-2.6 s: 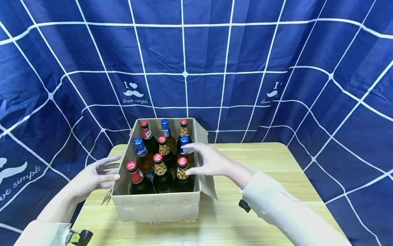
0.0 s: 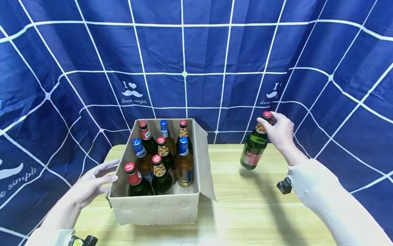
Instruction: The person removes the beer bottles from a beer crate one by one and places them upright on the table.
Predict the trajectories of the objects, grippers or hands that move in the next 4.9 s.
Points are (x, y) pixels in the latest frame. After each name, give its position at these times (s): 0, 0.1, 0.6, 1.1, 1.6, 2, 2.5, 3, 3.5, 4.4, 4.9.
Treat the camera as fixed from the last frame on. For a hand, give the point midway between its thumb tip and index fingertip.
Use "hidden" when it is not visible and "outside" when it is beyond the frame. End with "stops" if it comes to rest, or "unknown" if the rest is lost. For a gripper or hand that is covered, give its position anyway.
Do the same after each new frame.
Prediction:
green beer bottle with gold patterned neck label: (161, 178) (161, 178) (161, 178) (161, 178) (161, 178) (161, 178) (161, 178) (161, 178) (162, 180) (173, 122) (223, 104)
right hand: (269, 116) (271, 118) (273, 124) (273, 125) (274, 129) (236, 133) (183, 147) (164, 161) (161, 171) (181, 83) (237, 56)

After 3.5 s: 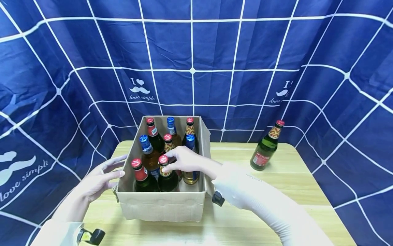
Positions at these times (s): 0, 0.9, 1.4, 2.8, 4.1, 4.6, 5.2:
green beer bottle with gold patterned neck label: (168, 178) (180, 119) (232, 102) (246, 146) (249, 142) stops
right hand: (167, 168) (188, 80) (247, 52) (257, 124) (198, 133) (153, 145) (142, 161)

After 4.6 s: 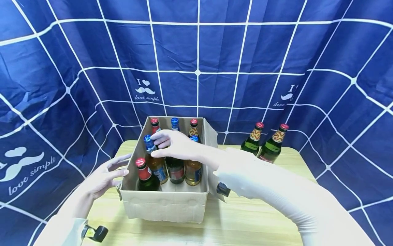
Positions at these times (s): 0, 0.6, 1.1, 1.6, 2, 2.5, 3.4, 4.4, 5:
green beer bottle with red neck label: (148, 180) (148, 180) (151, 181) (153, 181) (161, 169) (183, 112) (235, 136) (229, 148) (229, 148)
right hand: (157, 146) (145, 161) (149, 170) (152, 171) (158, 145) (196, 62) (245, 105) (240, 126) (237, 135)

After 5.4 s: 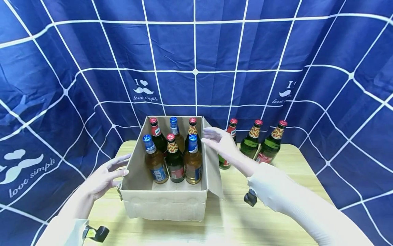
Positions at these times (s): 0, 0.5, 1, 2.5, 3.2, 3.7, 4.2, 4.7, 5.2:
golden beer bottle with blue cap: (193, 161) (193, 161) (192, 161) (271, 149) (277, 164) stops
right hand: (209, 135) (198, 141) (196, 138) (293, 116) (299, 142) (300, 143) (286, 162) (229, 145) (190, 131)

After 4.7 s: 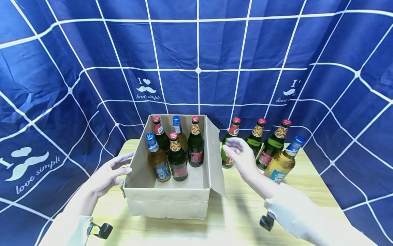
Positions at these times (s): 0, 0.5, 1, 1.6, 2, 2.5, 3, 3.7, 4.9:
green beer bottle with gold patterned neck label: (177, 159) (177, 159) (177, 159) (178, 158) (187, 123) (233, 106) (250, 149) (255, 163) (249, 169)
right hand: (232, 144) (193, 130) (179, 138) (178, 134) (193, 88) (249, 57) (264, 117) (270, 139) (213, 93)

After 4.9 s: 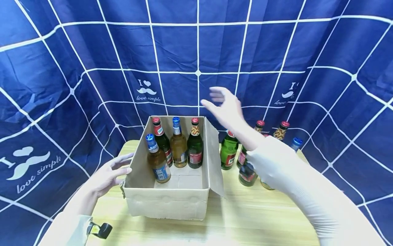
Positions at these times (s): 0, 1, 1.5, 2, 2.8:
golden beer bottle with blue cap: (157, 161) (157, 161) (157, 162) (159, 161) (204, 98)
right hand: (212, 94) (154, 131) (154, 141) (156, 134) (222, 45)

